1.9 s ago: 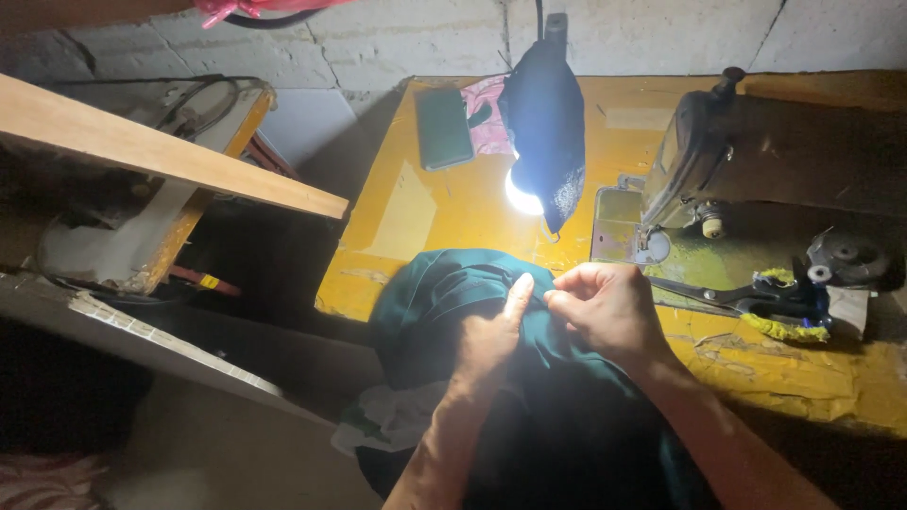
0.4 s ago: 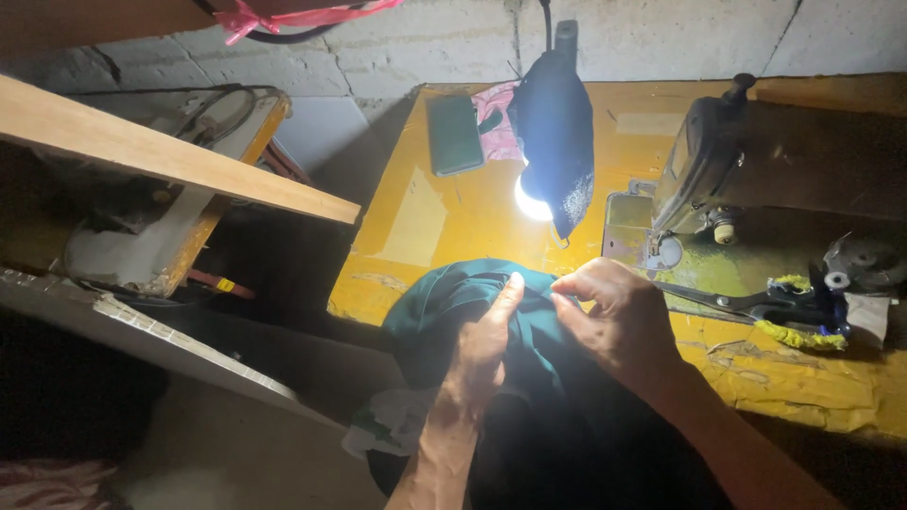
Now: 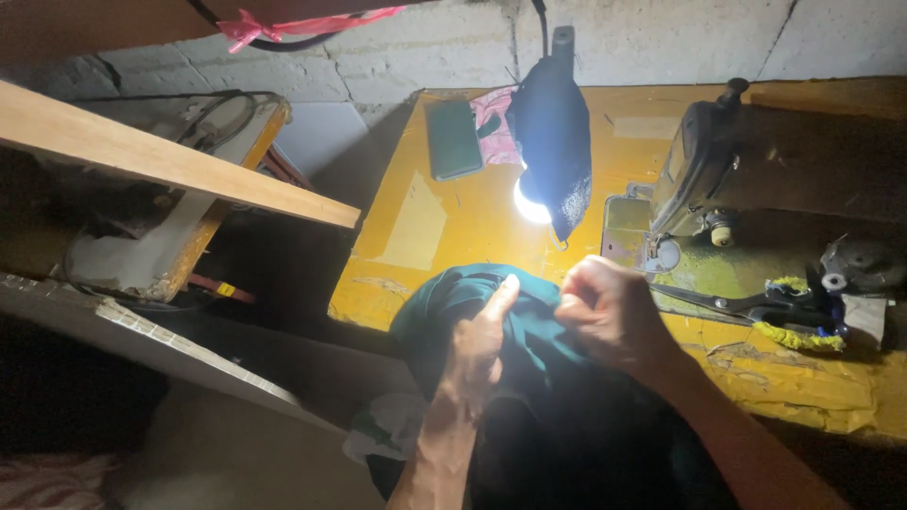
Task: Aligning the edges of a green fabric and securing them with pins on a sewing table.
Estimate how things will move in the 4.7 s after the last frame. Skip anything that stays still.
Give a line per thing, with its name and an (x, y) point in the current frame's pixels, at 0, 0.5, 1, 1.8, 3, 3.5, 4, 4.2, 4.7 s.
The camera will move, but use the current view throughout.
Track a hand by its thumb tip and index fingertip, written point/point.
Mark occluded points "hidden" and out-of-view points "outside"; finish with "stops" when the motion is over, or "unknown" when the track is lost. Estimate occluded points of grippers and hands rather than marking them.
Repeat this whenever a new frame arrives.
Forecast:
dark green fabric garment: (539, 368) (535, 362) (515, 371) (542, 350) (547, 358) (548, 357) (543, 364) stops
left hand: (540, 266)/(511, 303) (511, 265)/(488, 298) (514, 328)/(518, 292) (534, 307)/(532, 332) (544, 313)/(539, 315) (541, 309)/(537, 312) (542, 303)/(537, 307) (540, 299)/(537, 302) (533, 300)/(530, 301)
right hand: (568, 297)/(573, 303) (565, 309)/(570, 308) (527, 301)/(527, 286) (545, 314)/(544, 304) (567, 332)/(560, 325) (570, 334)/(560, 324) (562, 330)/(566, 332) (563, 322)/(568, 335) (558, 326)/(556, 331)

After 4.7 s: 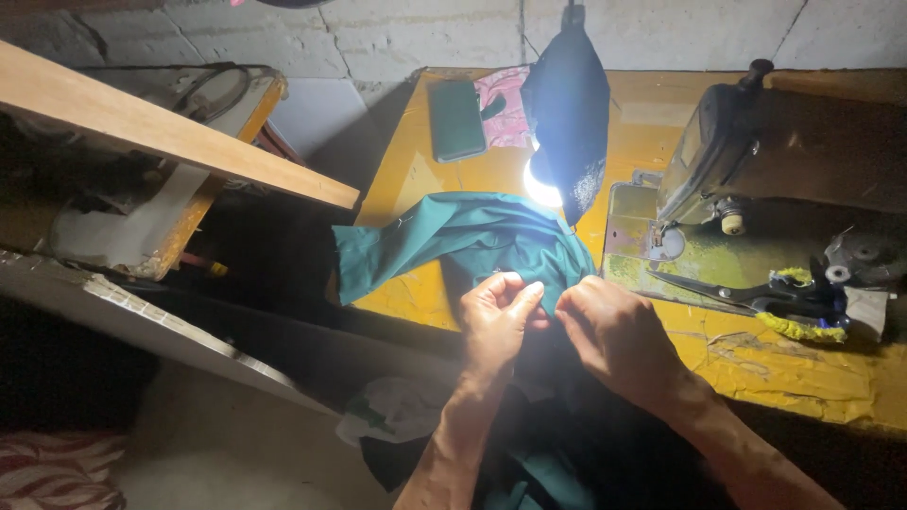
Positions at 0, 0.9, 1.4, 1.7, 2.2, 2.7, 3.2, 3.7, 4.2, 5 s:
dark green fabric garment: (546, 347) (539, 339) (502, 320) (544, 346) (551, 348) (556, 347) (551, 343) (552, 344) (550, 340) (530, 335)
left hand: (539, 284)/(536, 285) (508, 277)/(493, 272) (527, 299)/(533, 304) (547, 277)/(515, 317) (583, 296)/(547, 314) (576, 269)/(541, 306) (568, 265)/(533, 301) (571, 257)/(535, 292) (570, 264)/(534, 297) (523, 263)/(531, 294)
right hand: (564, 310)/(562, 315) (564, 311)/(578, 319) (522, 369)/(507, 358) (582, 290)/(576, 306) (605, 287)/(607, 280) (575, 297)/(575, 289) (579, 290)/(573, 289) (581, 292)/(575, 290) (602, 299)/(604, 307) (516, 403)/(553, 294)

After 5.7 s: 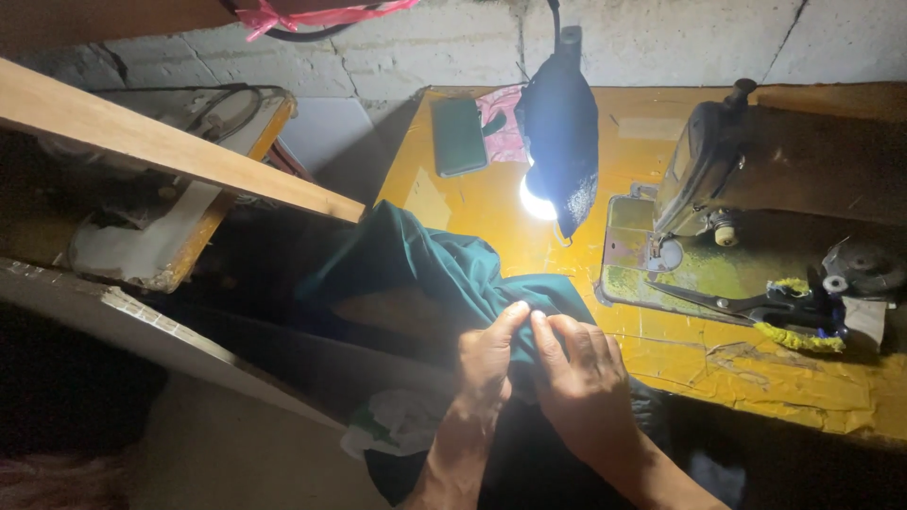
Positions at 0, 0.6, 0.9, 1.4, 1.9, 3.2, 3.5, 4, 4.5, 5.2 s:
dark green fabric garment: (522, 354) (536, 361) (534, 361) (539, 360) (541, 362) (538, 358) (535, 359) (543, 358) stops
left hand: (526, 304)/(527, 311) (550, 301)/(528, 323) (552, 300)/(530, 320) (549, 306)/(525, 319) (547, 298)/(528, 314) (561, 293)/(531, 310) (554, 296)/(520, 344) (553, 295)/(534, 316) (551, 284)/(534, 306) (547, 287)/(528, 297)
right hand: (524, 349)/(536, 319) (546, 295)/(536, 284) (542, 301)/(534, 290) (548, 299)/(550, 299) (561, 296)/(559, 302) (552, 296)/(550, 306) (564, 321)/(564, 328) (557, 309)/(554, 298) (573, 309)/(568, 303) (583, 309)/(579, 313)

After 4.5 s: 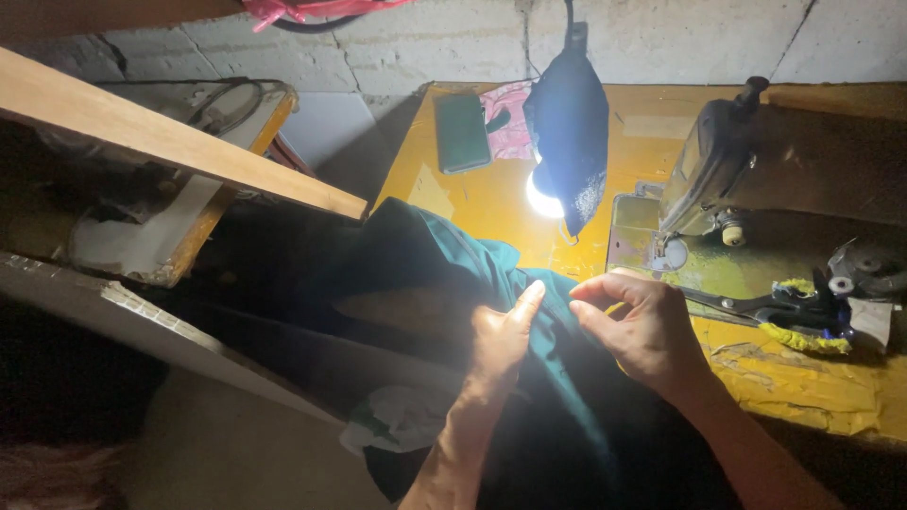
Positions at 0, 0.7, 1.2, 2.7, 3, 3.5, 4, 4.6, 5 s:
dark green fabric garment: (546, 354) (547, 352) (543, 350) (555, 337) (559, 341) stops
left hand: (555, 281)/(537, 303) (550, 284)/(531, 294) (544, 286)/(521, 297) (537, 323)/(531, 321) (579, 282)/(569, 303) (554, 294)/(541, 294) (561, 288)/(540, 289) (564, 280)/(544, 291) (555, 286)/(538, 299)
right hand: (577, 306)/(571, 300) (587, 307)/(582, 310) (595, 306)/(593, 308) (573, 281)/(576, 285) (567, 291)/(572, 297) (572, 316)/(583, 316) (585, 314)/(575, 310) (576, 309)/(571, 315) (578, 309)/(574, 306)

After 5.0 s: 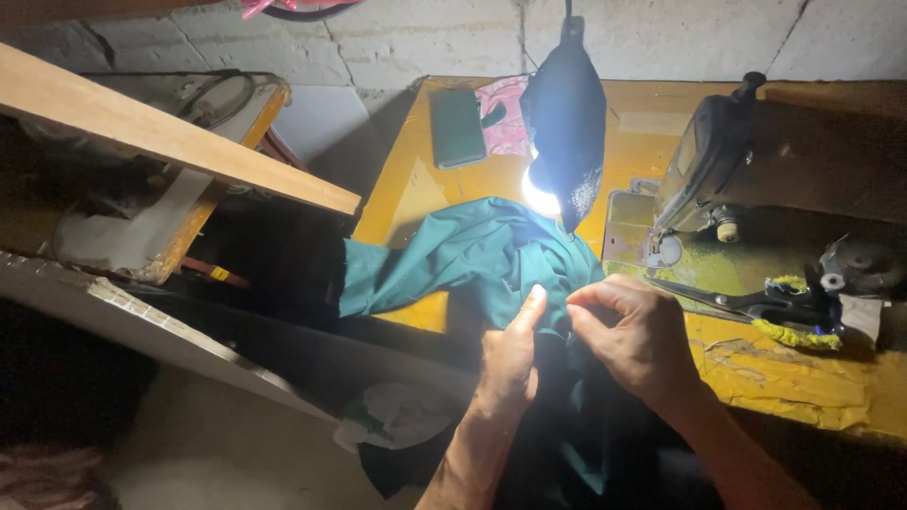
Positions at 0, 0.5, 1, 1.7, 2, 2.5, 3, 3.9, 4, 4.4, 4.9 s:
dark green fabric garment: (553, 343) (553, 347) (552, 350) (552, 350) (552, 348) (552, 349) (539, 339) (492, 321) (515, 355) (530, 332) (532, 337)
left hand: (552, 285)/(534, 297) (552, 293)/(532, 299) (553, 282)/(531, 304) (556, 282)/(528, 309) (555, 276)/(530, 303) (559, 275)/(535, 300) (508, 281)/(500, 287) (519, 305)/(519, 317) (507, 298)/(503, 314) (501, 235)/(462, 271) (543, 264)/(509, 252)
right hand: (574, 307)/(570, 304) (567, 303)/(581, 311) (567, 311)/(565, 311) (573, 323)/(560, 323) (561, 309)/(557, 291) (567, 325)/(576, 327) (594, 343)/(586, 348) (510, 377)/(495, 388) (568, 342)/(560, 326) (582, 279)/(593, 312) (570, 285)/(574, 277)

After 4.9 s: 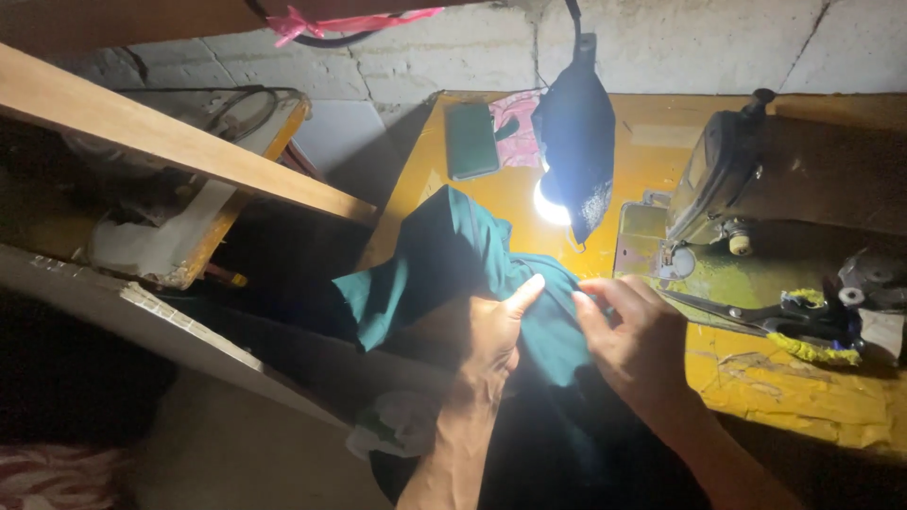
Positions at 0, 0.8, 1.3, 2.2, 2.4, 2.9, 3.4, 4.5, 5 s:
left hand: (553, 276)/(519, 263) (558, 289)/(525, 270) (570, 292)/(535, 274) (546, 269)/(517, 258) (543, 267)/(524, 289) (549, 278)/(519, 263) (546, 282)/(518, 271) (533, 288)/(498, 320) (466, 262)/(470, 272)
right hand: (579, 296)/(583, 288) (574, 298)/(559, 296) (573, 298)/(575, 300) (592, 323)/(590, 321) (564, 347)/(572, 363) (574, 309)/(574, 307) (593, 311)/(597, 312) (560, 344)/(558, 324) (582, 315)/(577, 311)

